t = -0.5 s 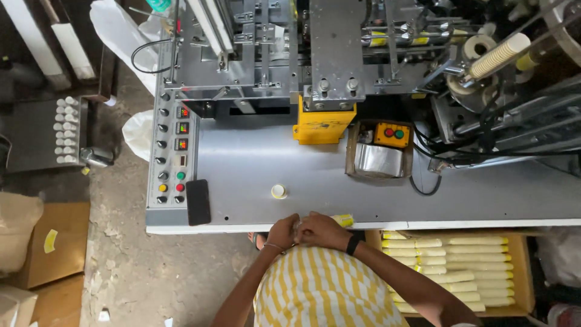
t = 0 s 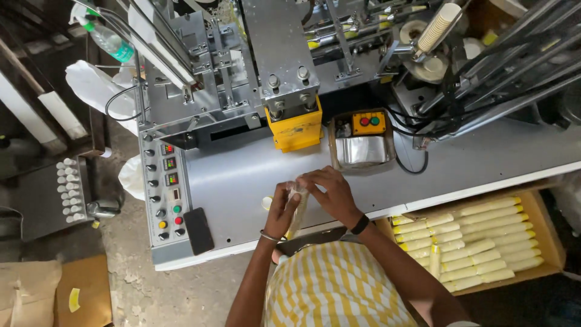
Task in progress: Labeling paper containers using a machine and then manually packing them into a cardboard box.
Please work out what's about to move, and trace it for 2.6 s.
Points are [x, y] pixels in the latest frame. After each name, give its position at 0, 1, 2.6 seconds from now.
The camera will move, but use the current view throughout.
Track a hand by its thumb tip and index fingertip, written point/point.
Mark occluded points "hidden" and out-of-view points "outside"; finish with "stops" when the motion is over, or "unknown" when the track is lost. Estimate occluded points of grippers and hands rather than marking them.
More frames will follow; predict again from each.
plastic-wrapped sleeve of yellow paper cups: [296, 211] [345, 224] hidden
left hand: [296, 196]/[296, 188] [339, 199]/[340, 184] [296, 236]/[293, 233]
right hand: [305, 185]/[301, 180] [341, 213]/[347, 192] unknown

